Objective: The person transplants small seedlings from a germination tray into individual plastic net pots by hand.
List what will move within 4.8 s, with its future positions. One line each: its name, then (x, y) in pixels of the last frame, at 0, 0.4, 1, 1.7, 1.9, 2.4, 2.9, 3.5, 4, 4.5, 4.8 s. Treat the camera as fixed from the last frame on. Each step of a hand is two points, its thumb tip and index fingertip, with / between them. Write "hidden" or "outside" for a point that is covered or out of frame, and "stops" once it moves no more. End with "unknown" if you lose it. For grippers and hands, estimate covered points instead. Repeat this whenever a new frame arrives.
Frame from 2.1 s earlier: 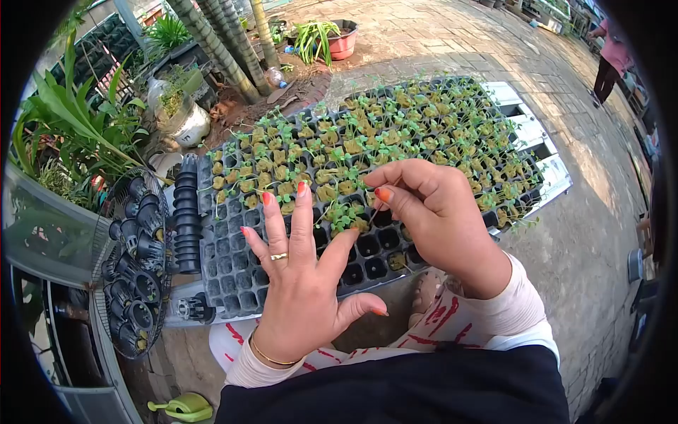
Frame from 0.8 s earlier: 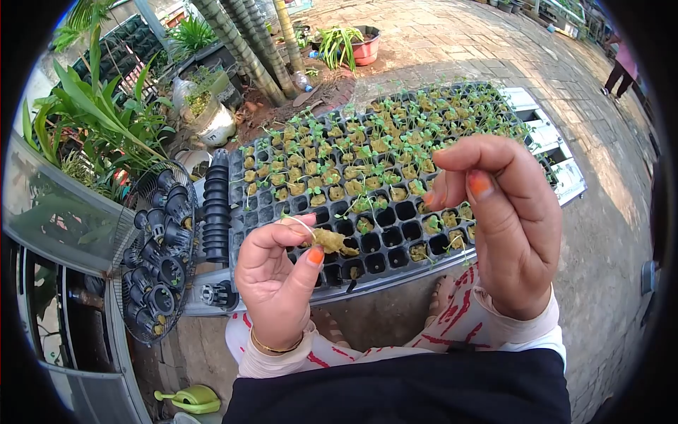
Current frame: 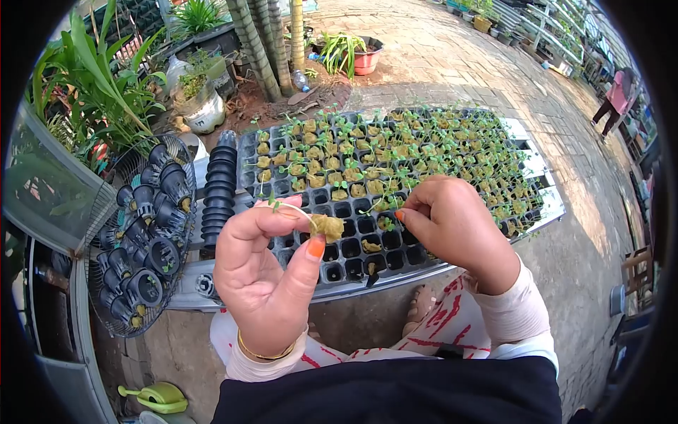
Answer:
seedling in rockwool plug: (326, 227) (310, 228) (255, 221) (283, 229) (311, 233) (368, 231) (415, 226) (404, 252) (408, 275) (395, 287) (396, 276)
black plastic net pot: (208, 285) (208, 285) (208, 285) (208, 285) (208, 285) (208, 285) (208, 285) (261, 282) (334, 258) (337, 260) (339, 260)
left hand: (318, 241)/(280, 214) (303, 247)/(264, 215) (250, 240)/(208, 207) (277, 243)/(244, 207) (305, 248)/(266, 203) (234, 250)/(208, 222) (203, 304)/(182, 266) (262, 318)/(235, 271) (328, 279)/(321, 243) unknown
right hand: (407, 216)/(417, 215) (406, 211)/(413, 210) (363, 230)/(373, 224) (329, 242)/(325, 219) (327, 263)/(321, 211) (372, 253)/(367, 217) (411, 247)/(417, 206) (409, 271)/(404, 232) (416, 290)/(410, 268) (404, 302)/(397, 282) (400, 293)/(394, 267)

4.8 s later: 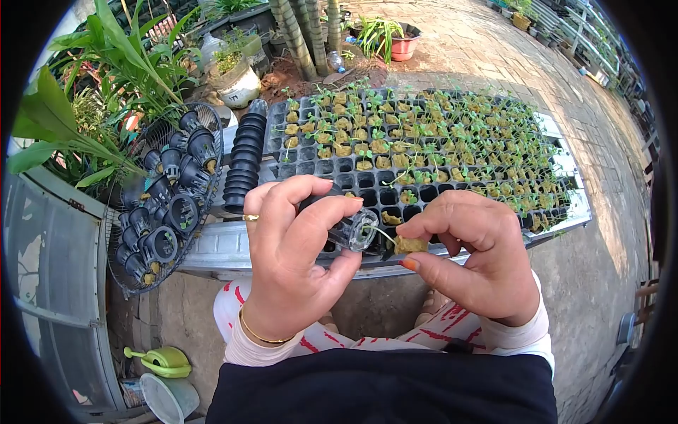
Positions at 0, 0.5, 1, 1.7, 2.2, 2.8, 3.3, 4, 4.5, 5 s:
seedling in rockwool plug: (410, 245) (401, 237) (390, 234) (393, 233) (393, 234) (394, 234) (392, 233) (400, 212) (389, 220) (390, 219)
black plastic net pot: (355, 227) (359, 228) (364, 233) (368, 237) (367, 236) (368, 236) (365, 234) (398, 177) (390, 185) (392, 184)
right hand: (413, 264)/(409, 234) (415, 254)/(409, 230) (405, 244)/(402, 231) (412, 239)/(406, 225) (408, 244)/(404, 237) (410, 241)/(407, 229) (401, 255)/(406, 203) (428, 215)/(401, 168) (419, 221)/(390, 178) (422, 222)/(393, 177)

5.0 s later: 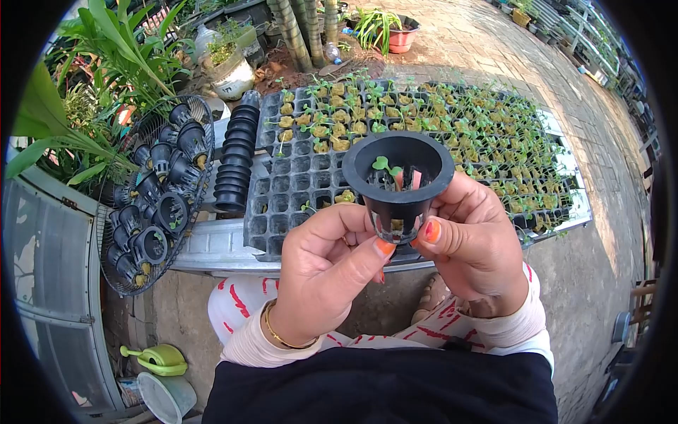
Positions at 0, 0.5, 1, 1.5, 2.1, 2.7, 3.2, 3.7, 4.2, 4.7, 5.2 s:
seedling in rockwool plug: (396, 224) (402, 223) (368, 229) (294, 251) (94, 164) hidden hidden hidden hidden hidden hidden
black plastic net pot: (397, 184) (401, 182) (379, 246) (286, 229) (79, 143) (133, 119) hidden hidden hidden hidden hidden
left hand: (383, 241)/(385, 224) (357, 236)/(359, 193) (376, 268)/(345, 197) (310, 298)/(245, 208) (77, 156)/(86, 142) (141, 120)/(135, 129) (153, 123)/(143, 128) (85, 133)/(92, 100) (250, 215)/(230, 147) (312, 199)/(309, 169) (320, 215)/(321, 183)
right hand: (432, 230)/(400, 177) (438, 227)/(401, 179) (392, 261)/(380, 197) (324, 284)/(321, 200) (78, 156)/(92, 157) (131, 125)/(132, 125) (133, 121)/(137, 121) (220, 102)/(234, 87) (498, 153)/(498, 143) (424, 215)/(421, 201) (404, 222)/(405, 215)

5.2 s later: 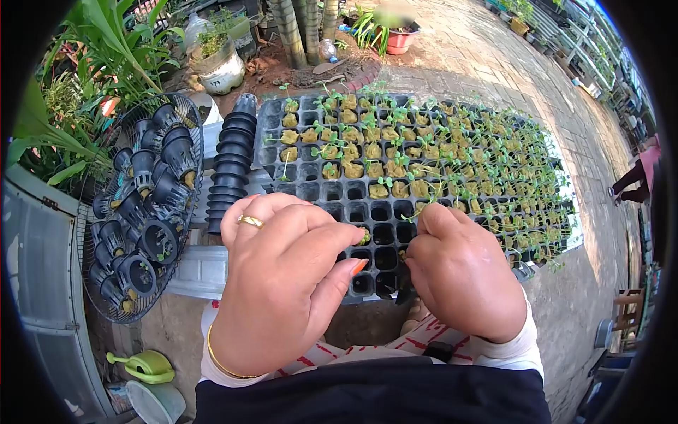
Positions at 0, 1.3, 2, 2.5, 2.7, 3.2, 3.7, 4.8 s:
flat strip of rockwool: (404, 254) (277, 220) (302, 228) (298, 230) (302, 236) (294, 239) (311, 236) (325, 223)
bare-root two-leaf seedling: hidden (323, 244) (313, 209) (297, 207) (297, 207) (292, 218) (313, 203) (321, 200)
left hand: (344, 269)/(350, 238) (263, 220)/(265, 190) (292, 225)/(296, 186) (291, 240)/(282, 168) (291, 249)/(275, 159) (291, 249)/(268, 154) (311, 247)/(278, 149) (319, 224)/(272, 142)
right hand: (422, 265)/(425, 259) (346, 260)/(351, 259) (326, 226)/(329, 223) (312, 224)/(322, 201) (318, 231)/(322, 211) (323, 241)/(320, 224) (320, 223)/(321, 220) (426, 275)/(424, 268)

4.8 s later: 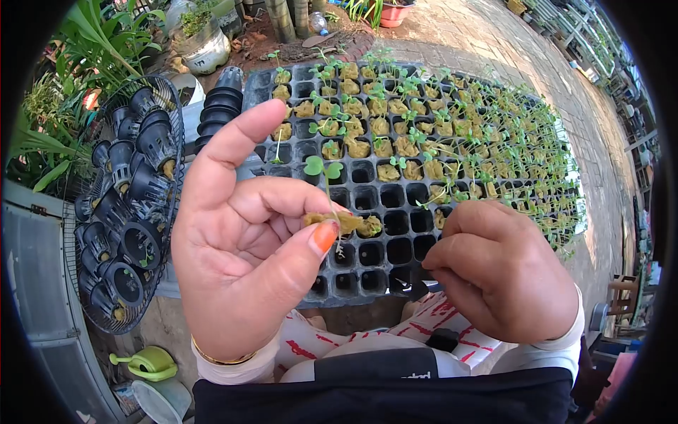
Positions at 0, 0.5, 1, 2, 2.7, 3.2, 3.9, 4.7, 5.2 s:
thin wooden toothpick: hidden hidden (425, 274) (450, 263) (448, 241) (445, 217) hidden hidden (343, 206)
flat strip of rockwool: (335, 220) (332, 216) (337, 211) (329, 218) (335, 223) (295, 208) (264, 193) (245, 200) (263, 205)
bare-root two-leaf seedling: (328, 191) (327, 184) (329, 180) (322, 182) (327, 189) (286, 175) (266, 166) (252, 173) (271, 172)
left hand: (330, 225)/(261, 117) (327, 219)/(260, 116) (339, 211)/(260, 108) (328, 222)/(251, 110) (329, 231)/(256, 116) (290, 213)/(219, 105) (247, 192)/(187, 103) (224, 206)/(177, 103) (239, 210)/(179, 113)
right hand: (448, 272)/(446, 265) (486, 305)/(470, 275) (435, 311)/(439, 286) (464, 298)/(470, 272) (453, 253)/(443, 232) (496, 240)/(474, 214) (349, 242)/(328, 224) (344, 220)/(328, 213) (349, 172)/(349, 181)

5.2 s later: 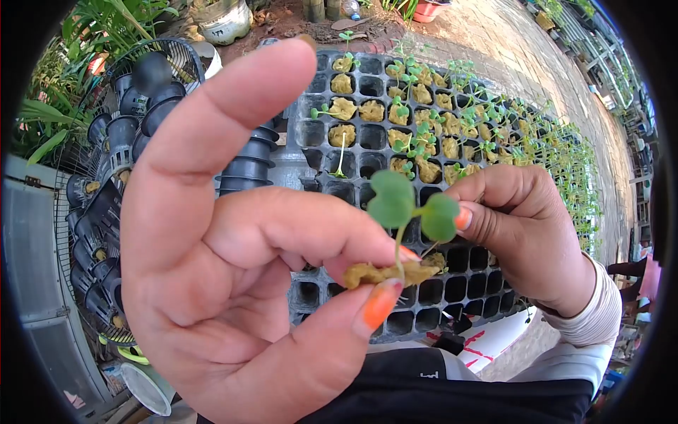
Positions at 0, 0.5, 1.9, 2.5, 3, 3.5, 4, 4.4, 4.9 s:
thin wooden toothpick: (431, 248) (453, 251) hidden hidden hidden hidden hidden hidden (506, 284)
flat strip of rockwool: (390, 275) (447, 301) (427, 328) (462, 313) (469, 305) (460, 282) (446, 261) (431, 256) (440, 271)
bare-root two-leaf seedling: (402, 229) (464, 272) (437, 284) (482, 282) (475, 270) (466, 241) (436, 219) (409, 210) (420, 228)
small rockwool scrap: hidden hidden (454, 314) (471, 322) (481, 305) (469, 289) (453, 270) (438, 266) (447, 279)
left hand: (355, 280)/(227, 94) (438, 316)/(416, 182) (412, 362)/(439, 164) (469, 342)/(432, 170) (465, 344)/(421, 160) (448, 318)/(392, 145) (445, 306)/(359, 104) (463, 296)/(334, 96) (465, 309)/(344, 98)
right hand: (447, 214)/(437, 218) (465, 234)/(453, 228) (468, 323)/(471, 313) (475, 332)/(473, 318) (489, 314)/(488, 294) (594, 281)/(541, 273) (508, 315)/(508, 283) (493, 285)/(488, 268) (533, 277)/(515, 263)

